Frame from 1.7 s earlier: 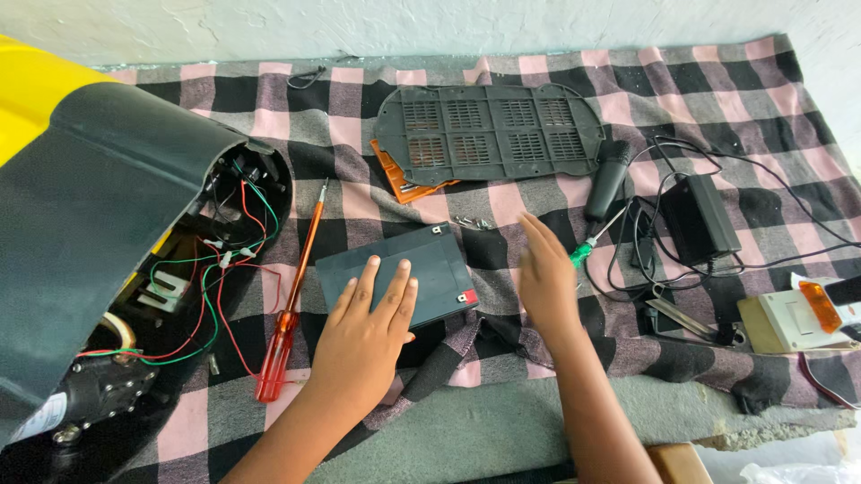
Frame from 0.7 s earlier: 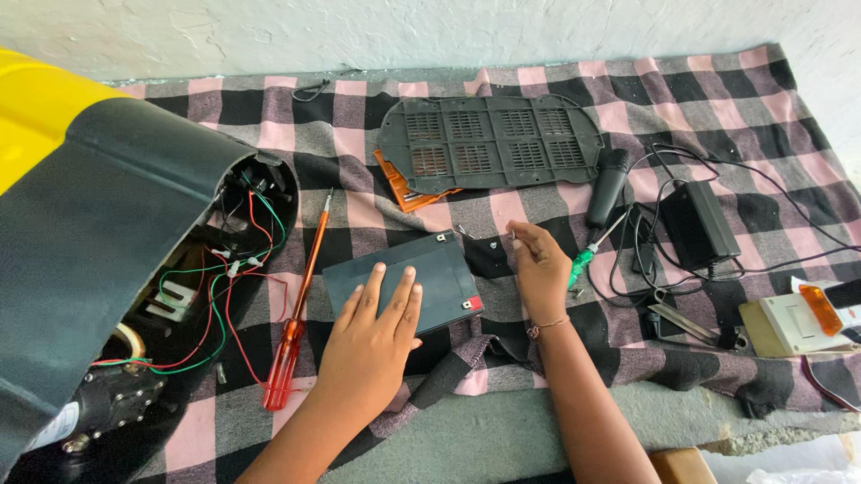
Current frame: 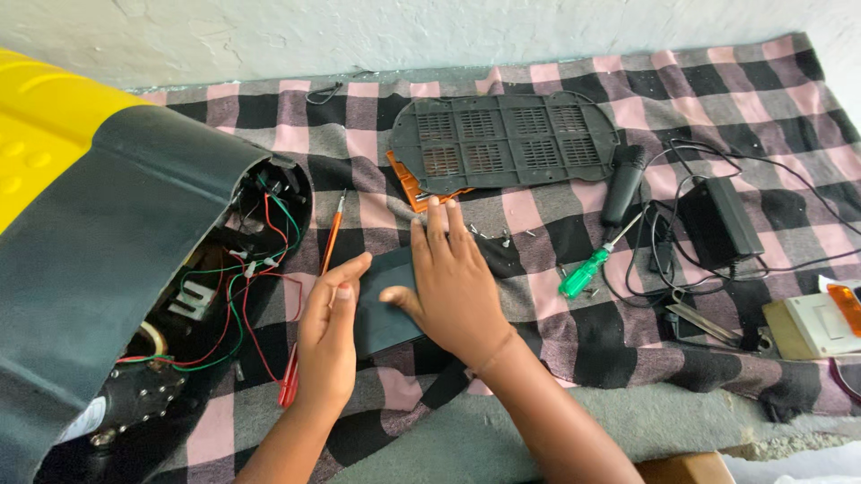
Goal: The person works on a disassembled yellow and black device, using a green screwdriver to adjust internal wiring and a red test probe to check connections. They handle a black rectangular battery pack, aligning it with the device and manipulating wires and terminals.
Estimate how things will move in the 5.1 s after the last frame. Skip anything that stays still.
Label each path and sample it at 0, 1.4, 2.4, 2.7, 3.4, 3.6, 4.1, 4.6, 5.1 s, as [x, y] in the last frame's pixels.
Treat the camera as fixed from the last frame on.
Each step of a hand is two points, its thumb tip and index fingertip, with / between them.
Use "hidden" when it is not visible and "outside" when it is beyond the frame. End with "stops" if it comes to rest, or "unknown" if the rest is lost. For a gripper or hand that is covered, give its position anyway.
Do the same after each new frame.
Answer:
left hand: [346, 284]/[365, 261] [372, 293]/[353, 251] [310, 284]/[351, 264] [318, 280]/[355, 270] [318, 278]/[352, 267] [319, 278]/[354, 270] [315, 281]/[350, 267] [315, 283]/[349, 270] [329, 277]/[340, 261]
right hand: [378, 292]/[416, 221] [394, 416]/[381, 394] [478, 313]/[469, 288] [477, 323]/[474, 303] [481, 319]/[477, 305] [481, 321]/[478, 304] [474, 319]/[475, 307] [482, 311]/[477, 302] [502, 360]/[499, 343]

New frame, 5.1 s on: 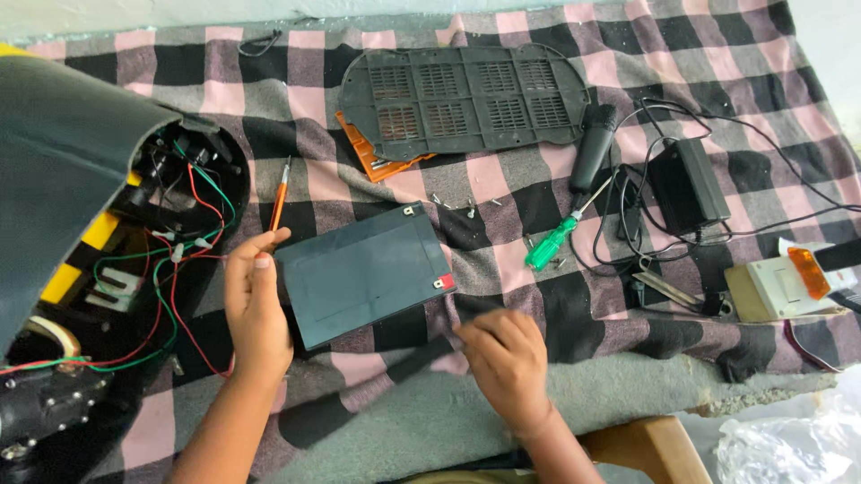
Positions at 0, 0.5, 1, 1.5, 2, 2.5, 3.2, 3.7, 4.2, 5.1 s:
left hand: [266, 256]/[280, 237] [267, 258]/[285, 238] [269, 265]/[291, 249] stops
right hand: [464, 339]/[460, 322] [446, 301]/[461, 296] [445, 306]/[459, 310] [450, 310]/[463, 317] [451, 307]/[461, 316] [449, 307]/[460, 313] [448, 303]/[459, 305] [448, 300]/[459, 308] [447, 305]/[460, 311] [443, 310]/[457, 309]

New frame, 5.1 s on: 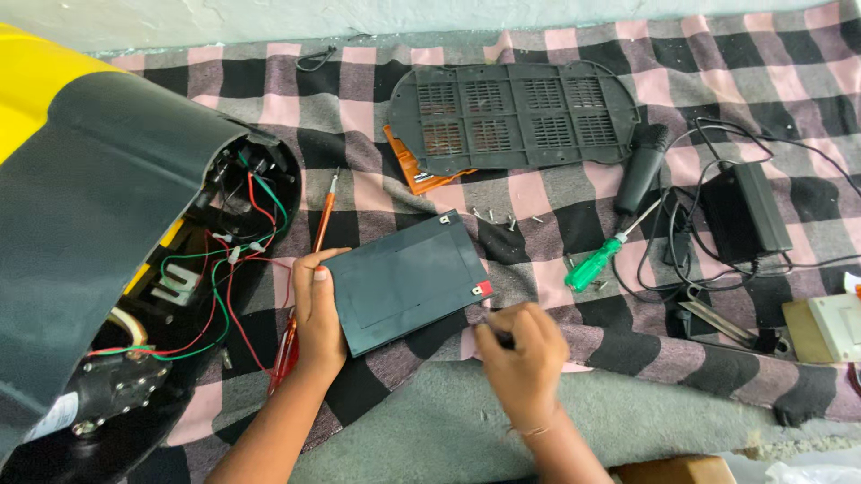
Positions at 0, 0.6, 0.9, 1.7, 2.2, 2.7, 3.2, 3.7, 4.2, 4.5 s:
right hand: [484, 320]/[498, 320] [483, 317]/[495, 320] [485, 319]/[495, 321] [472, 328]/[484, 332] [474, 331]/[485, 329] [486, 311]/[507, 267] [495, 309]/[520, 252] [493, 310]/[519, 250] [485, 311]/[500, 246] [476, 318]/[513, 251]

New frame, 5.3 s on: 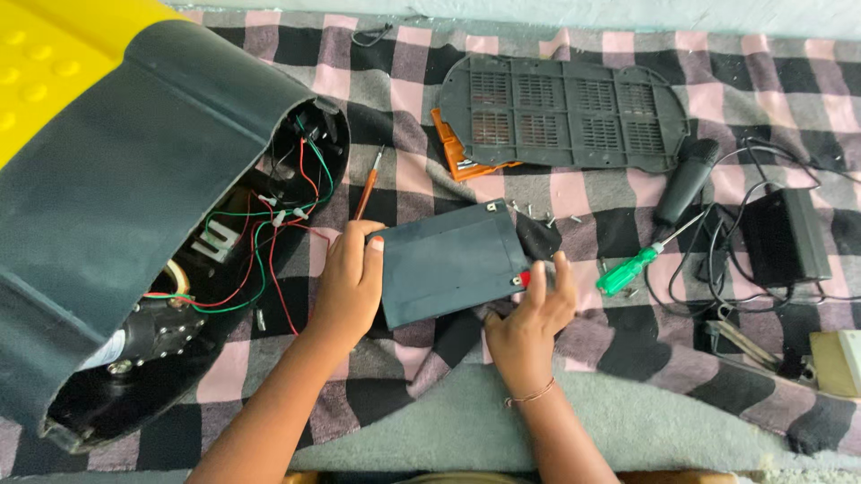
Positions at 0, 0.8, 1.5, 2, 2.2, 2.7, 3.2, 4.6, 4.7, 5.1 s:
left hand: [376, 243]/[378, 236] [492, 374]/[501, 343] [433, 299]/[433, 276] [397, 261]/[403, 247] [401, 258]/[408, 244] [404, 259]/[410, 246] [406, 262]/[411, 246] [414, 265]/[416, 249] stops
right hand: [499, 315]/[539, 268] [540, 368]/[554, 365] [493, 336]/[504, 360] [506, 347]/[509, 336] [487, 345]/[498, 349] [492, 365]/[487, 348] [493, 344]/[506, 354] [526, 346]/[525, 328] stops

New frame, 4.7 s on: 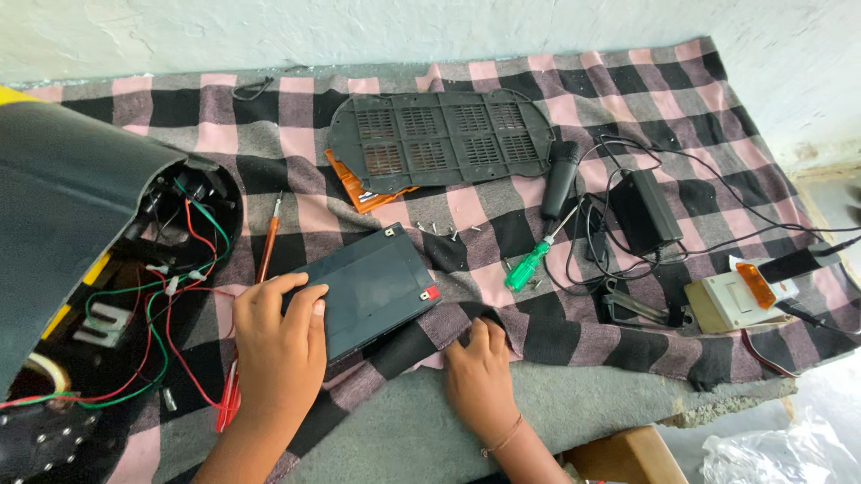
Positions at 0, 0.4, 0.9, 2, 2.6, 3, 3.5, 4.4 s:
pink and black checkered cloth: [461, 242] [463, 241] [465, 233] [467, 230] [455, 242] [444, 251] stops
left hand: [319, 305]/[319, 289] [321, 304]/[321, 288] [324, 305]/[320, 289] [321, 305]/[323, 288] [313, 308]/[318, 291] [305, 307]/[311, 293] stops
right hand: [454, 358]/[450, 340] [455, 356]/[450, 335] [459, 363]/[456, 333] [441, 350]/[426, 323] [395, 388]/[373, 352] [322, 445]/[287, 422] [407, 347]/[382, 352] [397, 375]/[389, 364]

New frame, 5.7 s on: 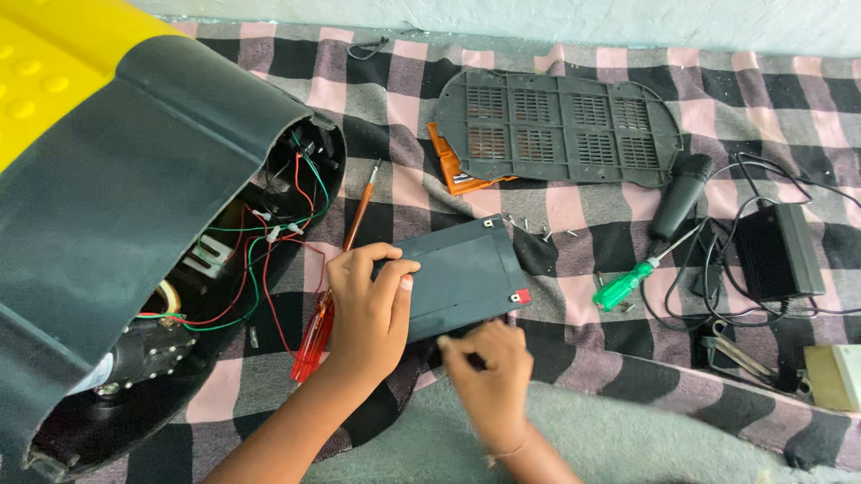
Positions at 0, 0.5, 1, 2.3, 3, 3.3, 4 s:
left hand: [409, 280]/[416, 265] [418, 284]/[423, 265] [424, 289]/[425, 262] [423, 288]/[422, 259] [422, 287]/[419, 253] [420, 290]/[417, 255] [441, 360]/[414, 322]
right hand: [446, 345]/[465, 358] [450, 346]/[466, 356] [463, 336]/[473, 341] [462, 331]/[472, 340] [443, 345]/[459, 357] [444, 343]/[459, 354] [482, 382]/[506, 351]

